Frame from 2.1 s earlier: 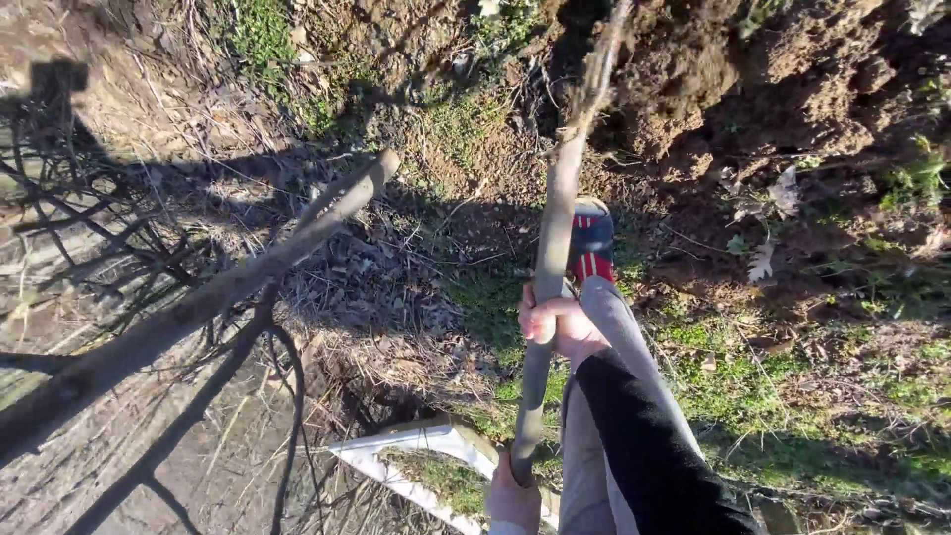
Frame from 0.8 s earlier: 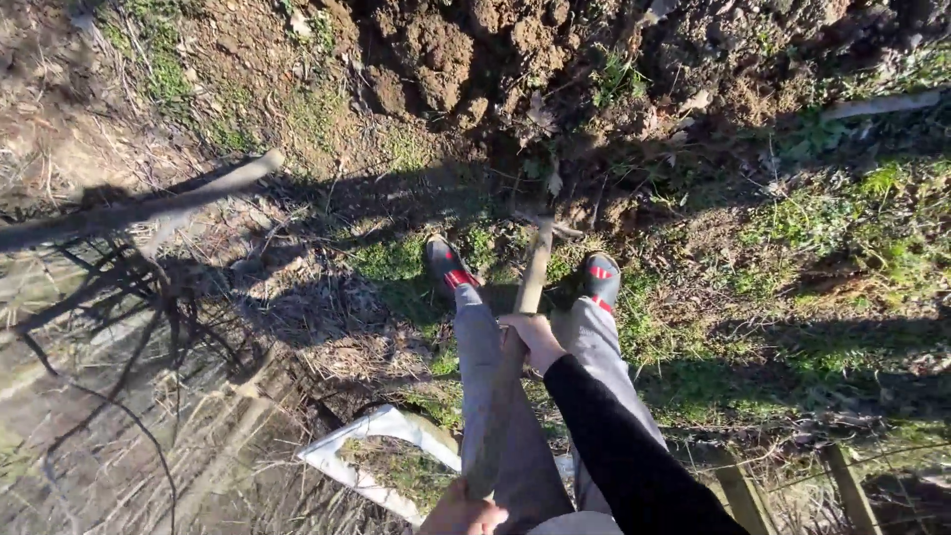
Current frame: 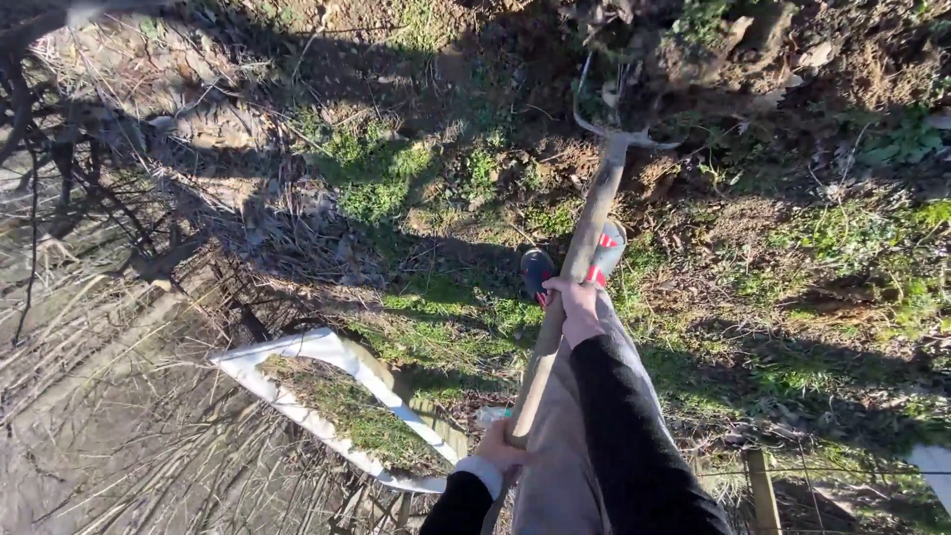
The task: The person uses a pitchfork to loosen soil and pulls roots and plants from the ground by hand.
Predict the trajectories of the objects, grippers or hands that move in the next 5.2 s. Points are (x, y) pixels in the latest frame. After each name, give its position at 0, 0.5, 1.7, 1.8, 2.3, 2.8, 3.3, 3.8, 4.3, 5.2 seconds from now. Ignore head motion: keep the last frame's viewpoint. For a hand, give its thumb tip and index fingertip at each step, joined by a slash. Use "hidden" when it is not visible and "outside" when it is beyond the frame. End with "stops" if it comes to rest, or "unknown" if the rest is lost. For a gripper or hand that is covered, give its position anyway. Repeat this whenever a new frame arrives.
wooden-handled pitchfork: (580, 253) (541, 231) (662, 202) (653, 202) (637, 206) (598, 203) (595, 204) (640, 198) (693, 113) (664, 141)
left hand: (535, 460)/(519, 427) (529, 480)/(517, 466) (602, 398)/(591, 382) (575, 386)/(564, 371) (547, 385)/(548, 369) (534, 416)/(527, 403) (520, 450)/(519, 438) (563, 443)/(565, 414) (657, 298)/(640, 290) (586, 395)/(579, 381)
right hand: (545, 286)/(557, 289) (509, 289)/(525, 282) (621, 223)/(629, 224) (616, 216)/(626, 216) (591, 240)/(609, 243) (558, 261)/(569, 261) (548, 272)/(576, 265) (589, 230)/(599, 236) (661, 94)/(677, 99) (620, 190)/(653, 184)

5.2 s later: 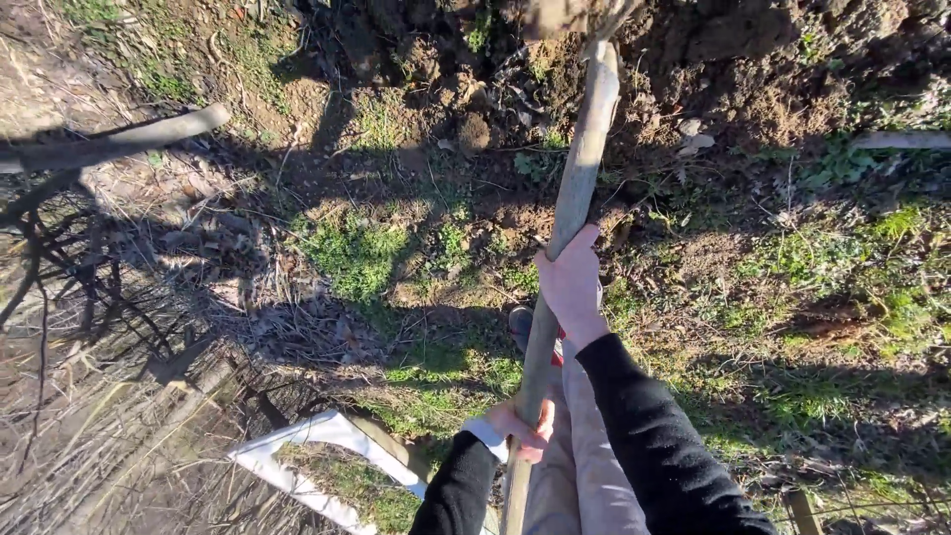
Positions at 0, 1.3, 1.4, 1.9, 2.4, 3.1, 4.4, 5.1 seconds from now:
wooden-handled pitchfork: (574, 201) (814, 224) (856, 192) (763, 165) (780, 221) (817, 260) outside outside
left hand: (545, 447)/(538, 434) (854, 503)/(808, 485) (920, 464)/(878, 448) (734, 382)/(718, 367) (748, 432)/(718, 403) outside outside outside
right hand: (541, 250)/(569, 240) (738, 225)/(749, 227) (768, 194)/(806, 212) (718, 194)/(734, 196) (741, 260)/(758, 252) (782, 348)/(811, 290) outside outside

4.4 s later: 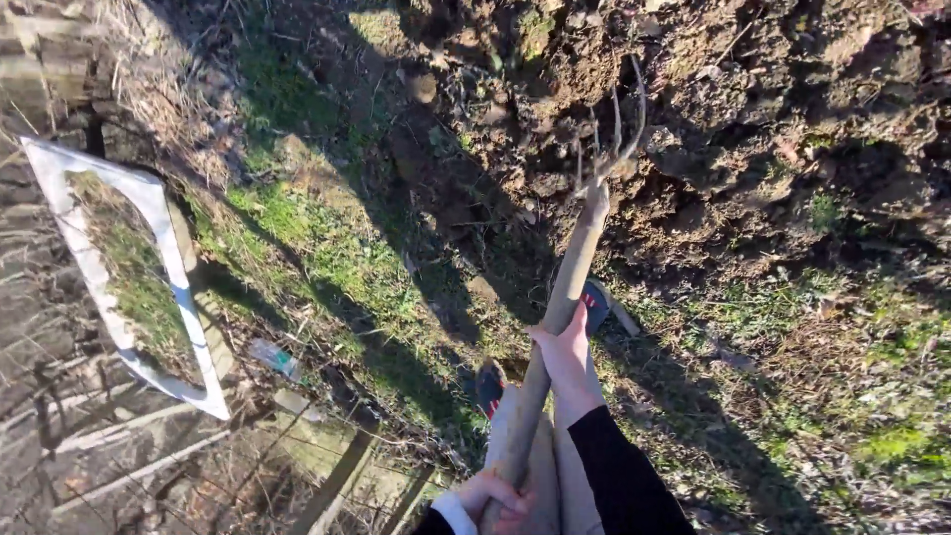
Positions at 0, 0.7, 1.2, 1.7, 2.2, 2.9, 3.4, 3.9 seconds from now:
wooden-handled pitchfork: (569, 282) (529, 370) (557, 350) (579, 399) (543, 375) (593, 448) (574, 429) (629, 367)
left hand: (521, 506)/(521, 497) (556, 528)/(570, 528) (596, 497)/(603, 501) (619, 517)/(622, 517) (598, 511)/(590, 503) outside outside outside
right hand: (529, 325)/(581, 300) (515, 393)/(535, 377) (540, 352)/(568, 324) (572, 425)/(599, 395) (539, 398)/(557, 366) (592, 530)/(606, 514) (577, 458)/(588, 444) (620, 390)/(632, 376)

